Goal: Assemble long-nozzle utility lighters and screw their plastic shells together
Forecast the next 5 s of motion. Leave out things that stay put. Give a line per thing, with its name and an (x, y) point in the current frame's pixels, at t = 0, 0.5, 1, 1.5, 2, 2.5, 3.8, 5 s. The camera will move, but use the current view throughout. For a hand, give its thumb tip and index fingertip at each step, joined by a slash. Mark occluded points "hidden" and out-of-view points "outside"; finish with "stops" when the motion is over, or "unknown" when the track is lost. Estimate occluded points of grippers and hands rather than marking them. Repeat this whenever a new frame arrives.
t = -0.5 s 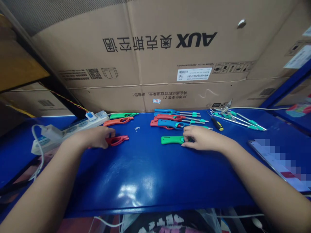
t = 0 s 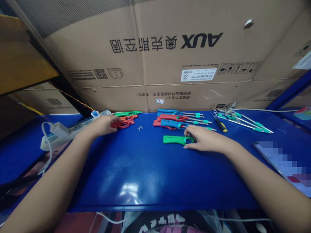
green lighter shell half: (177, 140) (173, 148) (173, 147) (174, 138) (149, 135) (162, 143) (178, 152) (178, 150)
green lighter shell half: hidden (172, 151) (173, 150) (173, 149) (173, 149) (173, 149) (173, 149) (180, 154)
lighter mechanism with metal nozzle: hidden hidden hidden (175, 139) (175, 145) (178, 141) (226, 110) hidden
left hand: (116, 129)/(121, 122) (165, 154)/(168, 142) (170, 154)/(171, 146) (165, 145)/(167, 142) (159, 140)/(151, 138) (162, 146)/(163, 144) (170, 157)/(174, 147) (171, 157)/(177, 141)
right hand: (185, 147)/(187, 138) (183, 157)/(183, 146) (177, 158)/(178, 148) (178, 141)/(180, 142) (180, 142)/(181, 144) (182, 139)/(185, 141) (225, 110)/(223, 110) (181, 131)/(180, 123)

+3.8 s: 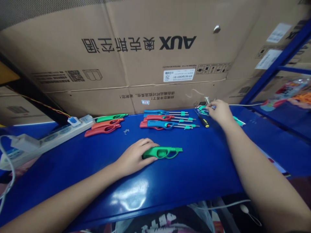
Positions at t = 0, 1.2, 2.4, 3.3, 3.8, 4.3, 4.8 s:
green lighter shell half: (162, 152) (161, 151) hidden (98, 137) stops
blue lighter shell half: (159, 124) (158, 124) (162, 147) (163, 152) (160, 153) (159, 147) (150, 133)
left hand: (157, 158)/(161, 147) (158, 158)/(163, 141) unknown
right hand: (206, 107)/(204, 108) (168, 130)/(166, 123) (171, 154)/(171, 142) (167, 160)/(167, 151) (163, 161)/(164, 151) (165, 154)/(167, 145) (167, 146)/(168, 146)

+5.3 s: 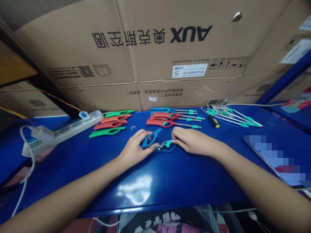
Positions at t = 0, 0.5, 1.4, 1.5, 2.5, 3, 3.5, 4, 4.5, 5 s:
blue lighter shell half: (151, 138) (154, 143) (143, 130) (143, 133) (164, 142) (163, 143) (158, 147) (156, 146) (159, 143) (160, 144)
blue lighter shell half: (164, 149) (164, 149) hidden hidden (165, 145) (164, 146) (159, 149) (157, 148) (161, 147) (161, 147)
lighter mechanism with metal nozzle: (168, 144) (167, 141) (164, 150) (163, 153) (220, 108) hidden hidden hidden hidden hidden
left hand: (156, 144)/(154, 139) (156, 147)/(156, 146) (158, 139)/(159, 139) (160, 142)/(160, 140) (157, 148)/(165, 133) (156, 147)/(163, 135) (147, 149)/(153, 143) (148, 150)/(154, 144) (153, 146)/(156, 139) (155, 149)/(158, 141)
right hand: (173, 142)/(175, 142) (172, 140)/(173, 142) (169, 146)/(170, 149) (167, 149)/(168, 152) (215, 109)/(213, 107) (181, 125)/(178, 125) (172, 148)/(171, 143) (171, 146)/(169, 144) (173, 145)/(172, 144) (177, 142)/(177, 142)

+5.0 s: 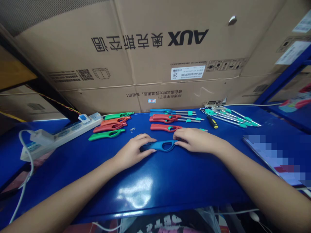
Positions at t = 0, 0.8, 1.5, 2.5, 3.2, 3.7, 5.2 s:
blue lighter shell half: (160, 146) (160, 146) (121, 113) (116, 114) stops
blue lighter shell half: (161, 148) (161, 149) (121, 115) hidden hidden hidden hidden
red lighter shell half: (164, 127) (164, 127) (163, 127) (170, 146) (167, 138) (161, 137) (152, 130)
left hand: (155, 150)/(158, 142) (153, 152)/(157, 144) (115, 119)/(116, 114) (170, 156)/(170, 144) (167, 145)/(167, 139) (162, 144)/(160, 139) (168, 139)/(168, 143)
right hand: (176, 144)/(177, 144) (178, 146)/(179, 145) (176, 136)/(173, 131) (174, 153)/(176, 144) (175, 139)/(177, 141) (175, 136)/(178, 140) (163, 151)/(166, 140)

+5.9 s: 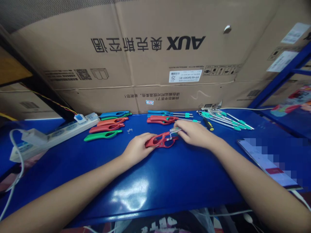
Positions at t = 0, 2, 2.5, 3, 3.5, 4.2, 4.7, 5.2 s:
red lighter shell half: (158, 140) hidden (119, 119) (111, 120) stops
red lighter shell half: (166, 144) hidden (119, 121) hidden hidden hidden hidden hidden
red lighter shell half: (160, 120) (170, 145) (165, 156) (167, 149) (167, 149) (166, 142) (151, 131) (156, 144)
red long-nozzle lighter: (171, 118) (173, 130) (169, 129) stops
right hand: (178, 132)/(177, 131) (181, 148)/(179, 140) (178, 166)/(181, 154) (174, 158)/(174, 145) (172, 158)/(173, 147) (174, 145)/(174, 140) (173, 140)/(174, 143) (174, 137)/(168, 135)

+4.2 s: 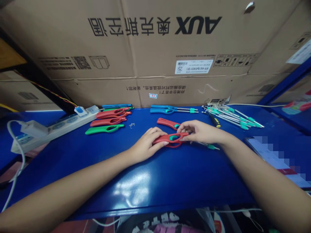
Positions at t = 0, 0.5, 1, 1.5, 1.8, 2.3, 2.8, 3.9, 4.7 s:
red lighter shell half: (170, 138) (154, 126) (160, 140) (153, 133) (153, 130) (156, 137) (157, 136) (159, 136) (159, 138)
lighter mechanism with metal nozzle: (175, 138) (172, 140) (172, 138) (168, 133) (169, 136) (166, 136) (171, 136) (173, 135) (173, 134)
left hand: (167, 143)/(169, 137) (159, 134)/(154, 128) (166, 145)/(161, 143) (162, 134)/(160, 133) (161, 132)/(159, 130) (162, 139)/(164, 126) (160, 137)/(163, 135) stops
right hand: (179, 142)/(178, 136) (177, 136)/(178, 139) (179, 133)/(173, 130) (177, 130)/(174, 132) (176, 129)/(173, 132) (170, 137)/(172, 138) (173, 138)/(168, 139) (173, 138)/(169, 138) (173, 137)/(174, 139)

